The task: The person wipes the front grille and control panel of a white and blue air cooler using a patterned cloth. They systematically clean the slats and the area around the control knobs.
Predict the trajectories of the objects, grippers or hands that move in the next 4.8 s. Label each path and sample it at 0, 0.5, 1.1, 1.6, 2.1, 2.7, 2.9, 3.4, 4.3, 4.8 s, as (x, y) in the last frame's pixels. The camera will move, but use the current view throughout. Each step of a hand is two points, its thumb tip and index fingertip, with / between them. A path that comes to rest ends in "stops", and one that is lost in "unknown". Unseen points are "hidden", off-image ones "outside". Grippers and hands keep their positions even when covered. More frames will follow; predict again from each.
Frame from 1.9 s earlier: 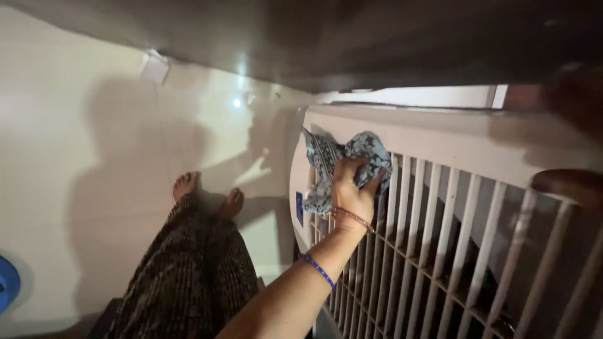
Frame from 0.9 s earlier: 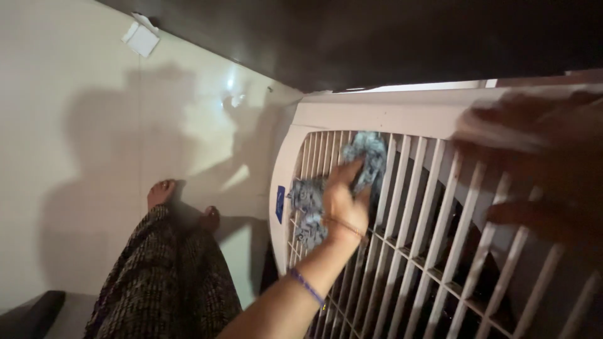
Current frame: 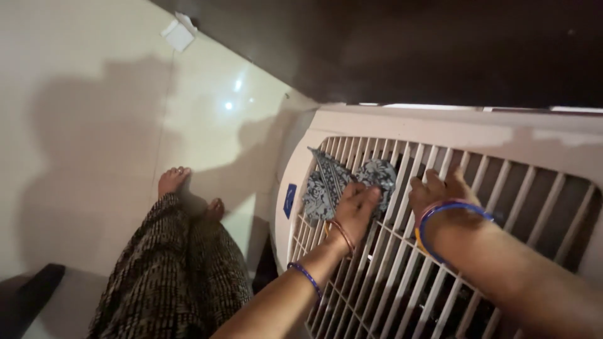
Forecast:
blue patterned cloth: (341, 186) (340, 185) (336, 194) (346, 190) (339, 196) (332, 196) (329, 212) (330, 198) (333, 203) (330, 211)
left hand: (381, 199)/(376, 192) (383, 199)/(372, 185) (379, 211)/(372, 197) (385, 204)/(377, 194) (382, 198)/(378, 192) (375, 219)/(369, 208) (382, 220)/(368, 211) (366, 216)/(360, 202) (383, 233)/(368, 213) (390, 225)/(371, 217)
right hand: (437, 239)/(414, 193) (458, 286)/(413, 230) (451, 250)/(424, 201) (432, 250)/(424, 208) (425, 253)/(412, 222) (440, 240)/(409, 190) (430, 241)/(400, 193) (421, 224)/(397, 178) (414, 233)/(392, 187) (397, 227)/(386, 174)

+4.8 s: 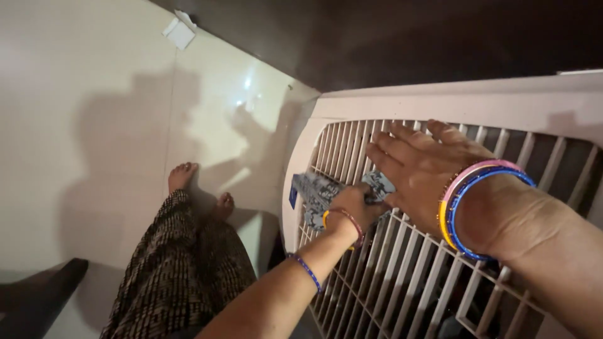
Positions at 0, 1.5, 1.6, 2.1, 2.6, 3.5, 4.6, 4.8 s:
blue patterned cloth: (330, 194) (336, 186) (336, 187) (330, 187) (330, 187) (329, 180) (325, 186) (324, 182)
left hand: (391, 205)/(372, 199) (380, 210)/(374, 200) (377, 207)/(373, 199) (364, 200)/(357, 193) (373, 188)/(364, 181) (372, 193)/(364, 182) (372, 196)/(362, 187) (368, 202)/(359, 192)
right hand: (386, 200)/(369, 146) (443, 196)/(459, 168) (435, 187)/(447, 141) (419, 189)/(428, 136) (417, 184)/(424, 132) (427, 183)/(426, 131) (415, 170)/(426, 120) (417, 167)/(429, 119)

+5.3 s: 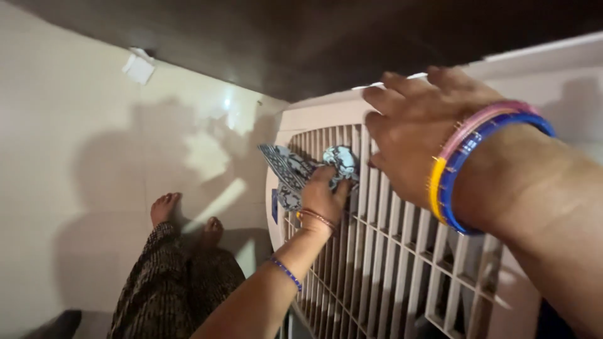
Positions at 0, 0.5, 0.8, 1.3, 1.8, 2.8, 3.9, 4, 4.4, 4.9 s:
blue patterned cloth: (303, 171) (308, 188) (302, 166) (293, 190) (292, 190) (289, 193) (301, 182) (300, 183) (301, 180) (299, 187)
left hand: (346, 184)/(337, 173) (352, 188)/(343, 180) (347, 176)/(341, 168) (345, 195)/(337, 183) (338, 200)/(334, 193) (344, 168)/(338, 165) (346, 183)/(336, 177) (344, 184)/(334, 177) (341, 188)/(331, 174) (340, 196)/(332, 184)
right hand: (372, 164)/(370, 121) (376, 160)/(357, 114) (380, 170)/(366, 128) (351, 190)/(330, 147) (345, 193)/(318, 145) (349, 206)/(322, 156) (355, 246)/(353, 203) (333, 247)/(342, 211) (330, 254)/(341, 221) (331, 249)/(343, 216)

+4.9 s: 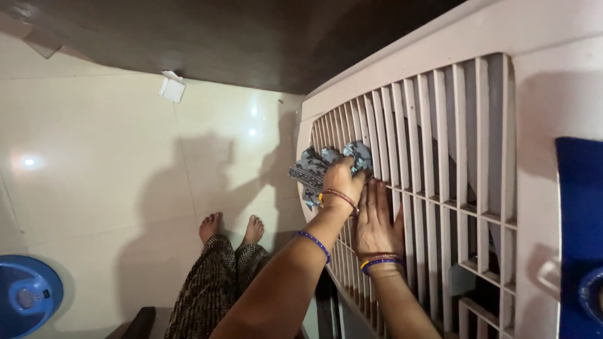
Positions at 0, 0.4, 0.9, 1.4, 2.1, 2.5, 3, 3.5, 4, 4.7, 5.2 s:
blue patterned cloth: (323, 167) (323, 156) (320, 163) (327, 131) (322, 174) (324, 135) (324, 169) (317, 116) (322, 119) (322, 162) (313, 114)
left hand: (363, 169)/(354, 160) (362, 159)/(351, 150) (362, 159)/(354, 150) (360, 117)/(349, 120) (364, 176)/(353, 166) (361, 126)/(350, 124) (362, 172)/(353, 161) (358, 115)/(351, 109) (361, 111)/(348, 110) (343, 162)/(341, 156) (359, 107)/(346, 107)
right hand: (360, 221)/(368, 187) (357, 217)/(367, 182) (353, 220)/(368, 184) (355, 217)/(372, 183) (347, 226)/(370, 188) (351, 222)/(368, 187) (347, 227)/(369, 186) (349, 222)/(364, 186) (350, 221)/(363, 187) (343, 227)/(359, 191) (345, 220)/(360, 184)

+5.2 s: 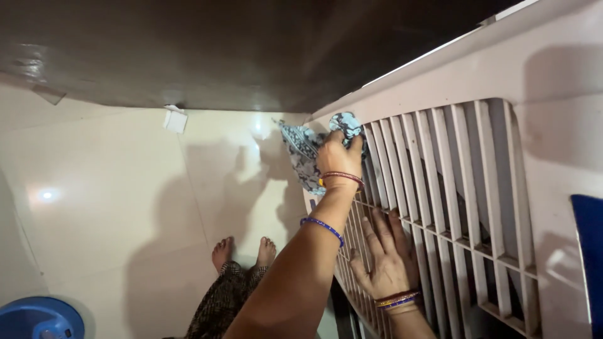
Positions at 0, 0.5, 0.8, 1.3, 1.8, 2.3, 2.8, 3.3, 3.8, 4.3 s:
blue patterned cloth: (313, 146) (330, 150) (321, 152) (324, 155) (299, 193) (257, 178) (299, 151) (302, 161) stops
left hand: (359, 136)/(345, 136) (350, 142)/(348, 140) (357, 136)/(344, 139) (358, 133)/(347, 135) (259, 177)/(279, 187) (254, 179)/(259, 178) (337, 178)/(329, 162) (338, 171)/(356, 148) (339, 168)/(364, 143) (345, 166)/(366, 142)
right hand: (355, 256)/(367, 218) (356, 256)/(368, 220) (356, 258)/(367, 220) (356, 257)/(368, 218) (357, 257)/(368, 221) (357, 254)/(367, 222) (354, 254)/(365, 220) (355, 254)/(363, 219) (349, 244)/(367, 207) (358, 216)/(366, 181)

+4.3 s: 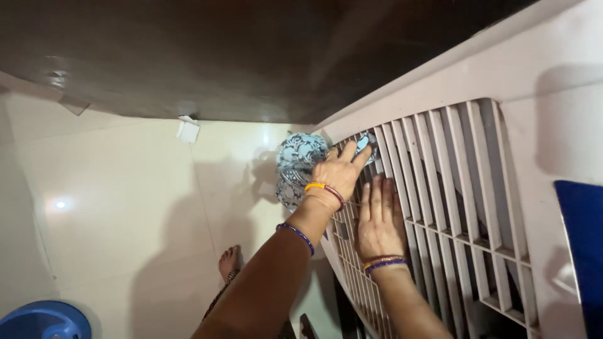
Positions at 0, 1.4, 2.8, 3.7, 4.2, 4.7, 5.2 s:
blue patterned cloth: (305, 162) (305, 161) (304, 162) (310, 167) (302, 168) (299, 172) (304, 166)
left hand: (349, 169)/(369, 146) (347, 164)/(367, 138) (336, 172)/(357, 141) (360, 171)/(367, 156) (360, 161)/(367, 135) (357, 164)/(366, 140) (359, 164)/(368, 142)
right hand: (362, 218)/(369, 184) (342, 209)/(370, 176) (356, 222)/(364, 192) (337, 213)/(366, 173) (331, 210)/(362, 170) (332, 208)/(360, 171) (327, 205)/(359, 169)

